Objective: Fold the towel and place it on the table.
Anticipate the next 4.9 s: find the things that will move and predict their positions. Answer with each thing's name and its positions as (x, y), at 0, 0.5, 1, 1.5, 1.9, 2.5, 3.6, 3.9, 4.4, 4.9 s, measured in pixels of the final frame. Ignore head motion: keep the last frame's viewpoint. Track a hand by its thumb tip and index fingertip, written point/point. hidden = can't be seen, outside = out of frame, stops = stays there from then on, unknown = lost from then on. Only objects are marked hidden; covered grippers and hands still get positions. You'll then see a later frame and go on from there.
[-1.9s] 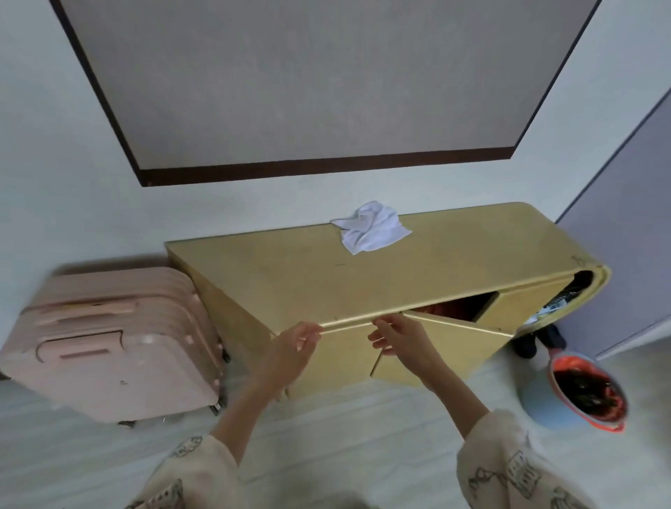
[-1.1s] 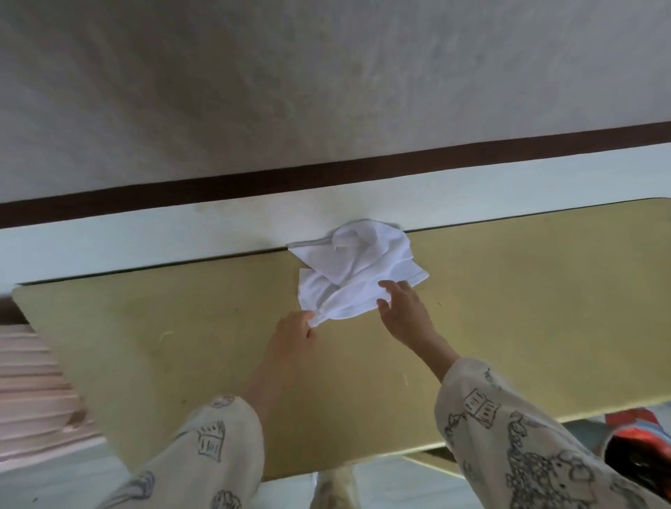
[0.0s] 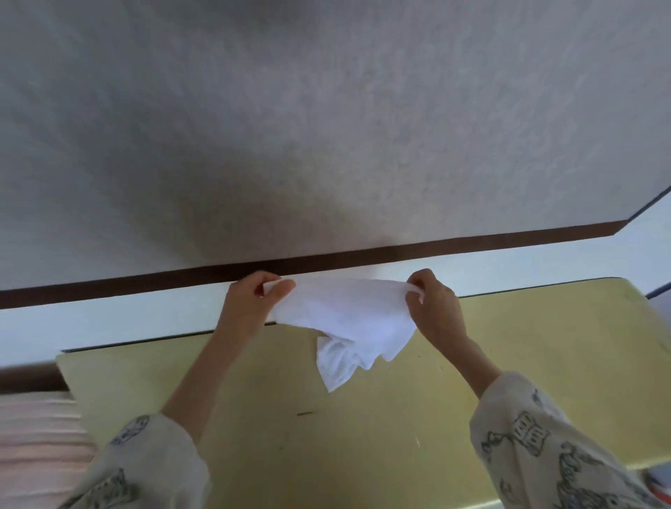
white towel with small label: (346, 311) (230, 404) (240, 490) (252, 471) (253, 469) (253, 469) (253, 469) (248, 470) (248, 468) (246, 462)
left hand: (291, 280)/(285, 285) (146, 400)/(150, 397) (170, 506)/(170, 506) (187, 453)/(185, 454) (190, 445)/(186, 449) (187, 443)/(182, 446) (227, 469)/(229, 437) (169, 481)/(162, 485) (186, 473)/(180, 479) (191, 455)/(187, 445)
right hand: (415, 292)/(409, 284) (313, 383)/(309, 387) (315, 477)/(315, 482) (307, 416)/(310, 418) (309, 414)/(311, 413) (307, 414)/(312, 412) (274, 458)/(283, 422) (238, 465)/(245, 434) (235, 473)/(241, 437) (231, 462)/(240, 433)

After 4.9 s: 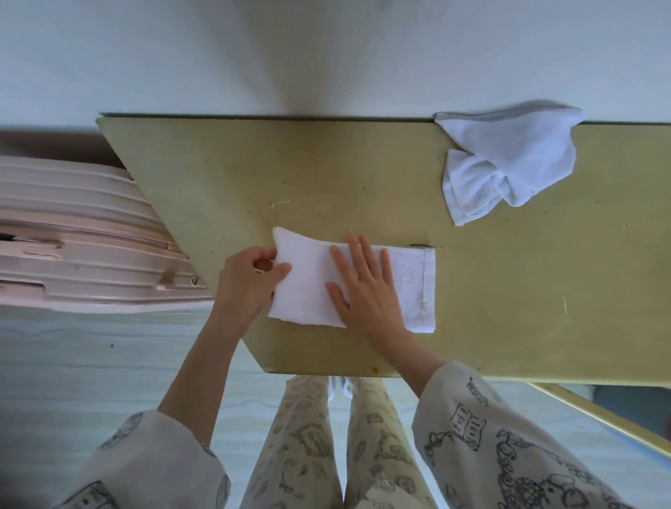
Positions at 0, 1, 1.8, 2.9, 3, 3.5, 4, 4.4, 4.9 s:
white towel with small label: (348, 283) (388, 284) (398, 289) (391, 293) (389, 296) (381, 310) (359, 324) (289, 292) hidden
left hand: (287, 263)/(279, 252) (421, 285)/(421, 271) (372, 287)/(386, 267) (369, 298)/(368, 267) (352, 283)/(361, 266) (349, 290)/(345, 278) (367, 292)/(370, 292) (255, 270)/(266, 261) unknown
right hand: (331, 280)/(338, 252) (443, 296)/(428, 291) (439, 295)/(435, 295) (414, 283)/(420, 260) (429, 282)/(440, 265) (400, 293)/(425, 286) (373, 305)/(400, 296) (323, 282)/(318, 270) unknown

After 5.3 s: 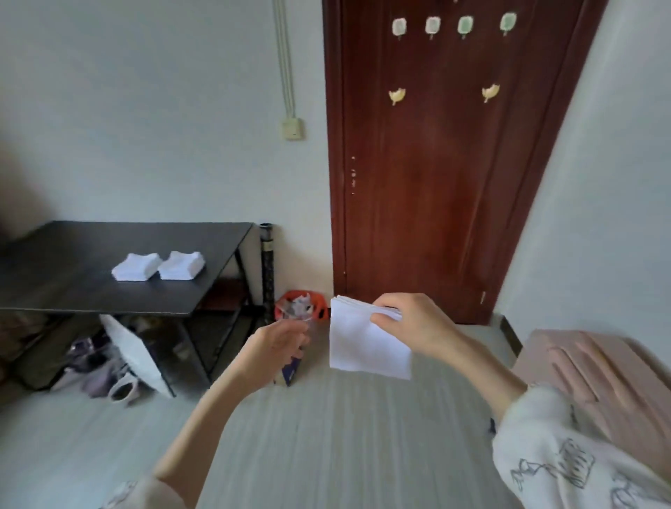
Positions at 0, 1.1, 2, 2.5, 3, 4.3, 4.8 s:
white towel with small label: (367, 339) (99, 217) (117, 235) (128, 259) (132, 266) hidden hidden
left hand: (300, 338)/(310, 333) (80, 207)/(77, 211) (109, 221)/(111, 225) (120, 250)/(123, 251) (124, 259)/(127, 260) (209, 280)/(217, 281) (353, 404)/(357, 413)
right hand: (373, 311)/(368, 314) (100, 201)/(102, 206) (129, 235)/(131, 238) (145, 250)/(148, 256) (150, 257)/(154, 260) (213, 305)/(215, 301) outside/(356, 506)

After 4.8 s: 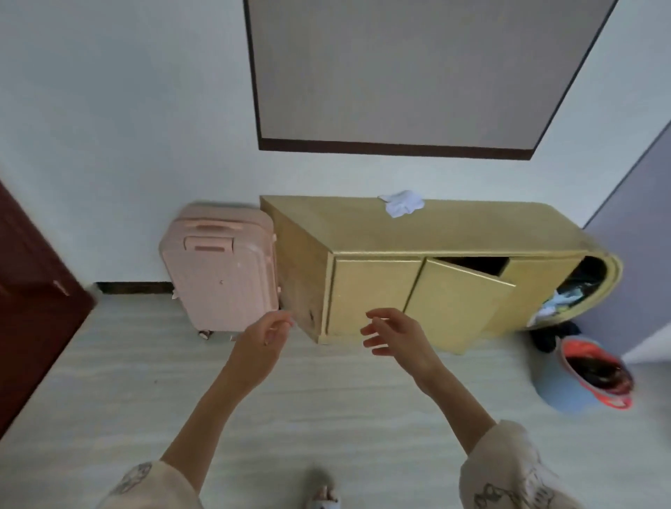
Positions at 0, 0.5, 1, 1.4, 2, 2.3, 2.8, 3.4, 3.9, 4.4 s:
white towel with orange logo: (405, 200) (405, 200) (405, 200) (408, 199) (406, 187) (413, 178) (398, 145) (411, 120) (403, 105) (401, 109)
left hand: (285, 323)/(296, 319) (375, 210)/(380, 210) (400, 195)/(396, 201) (389, 199)/(390, 200) (398, 180)/(387, 175) (411, 166)/(393, 167) (397, 114)/(399, 111) (410, 81)/(412, 83) (412, 66)/(411, 69) (385, 85)/(382, 90)
right hand: (374, 318)/(364, 316) (425, 208)/(419, 208) (427, 189)/(423, 189) (412, 199)/(415, 198) (414, 168)/(413, 168) (415, 152)/(415, 153) (417, 121)/(417, 120) (418, 78)/(415, 84) (420, 63)/(418, 68) (420, 64)/(417, 67)

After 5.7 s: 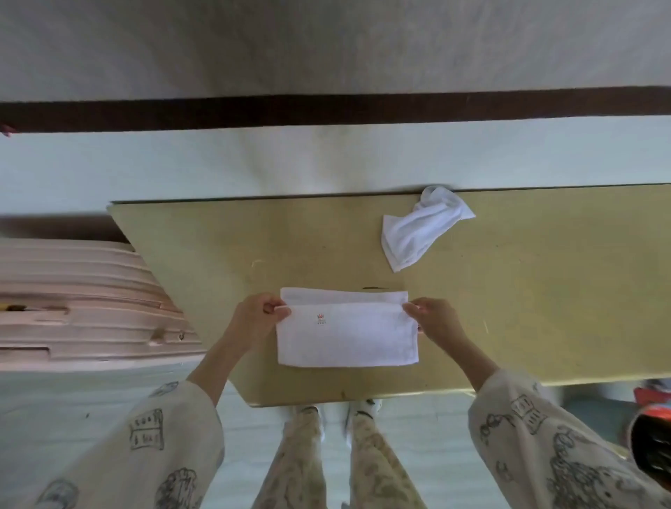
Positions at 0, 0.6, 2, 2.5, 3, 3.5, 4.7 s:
white towel with orange logo: (347, 330) (346, 325) (347, 323) (347, 321) (346, 321) (357, 317) (387, 321)
left hand: (285, 309)/(284, 308) (290, 290)/(283, 290) (326, 326)/(323, 298) (277, 305)/(272, 294) (288, 305)/(280, 310) (320, 301)/(317, 295) (368, 314)/(376, 303)
right hand: (406, 308)/(409, 325) (403, 294)/(406, 296) (361, 323)/(367, 297) (355, 324)/(360, 296) (333, 323)/(334, 294) (366, 316)/(360, 297) (417, 322)/(409, 322)

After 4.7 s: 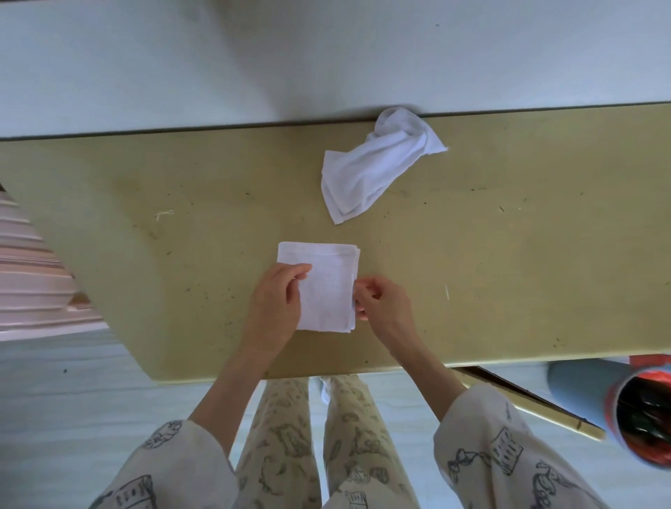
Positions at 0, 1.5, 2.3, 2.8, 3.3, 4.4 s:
white towel with orange logo: (320, 287) (319, 287) (316, 283) (316, 305) (292, 313) hidden
left hand: (292, 279)/(306, 264) (308, 290)/(314, 259) (303, 292)/(300, 259) (301, 278)/(284, 270) (290, 320)/(296, 290) unknown
right hand: (358, 287)/(350, 287) (346, 279)/(348, 257) (328, 284)/(332, 253) (332, 285)/(354, 278) (300, 306)/(320, 272) unknown

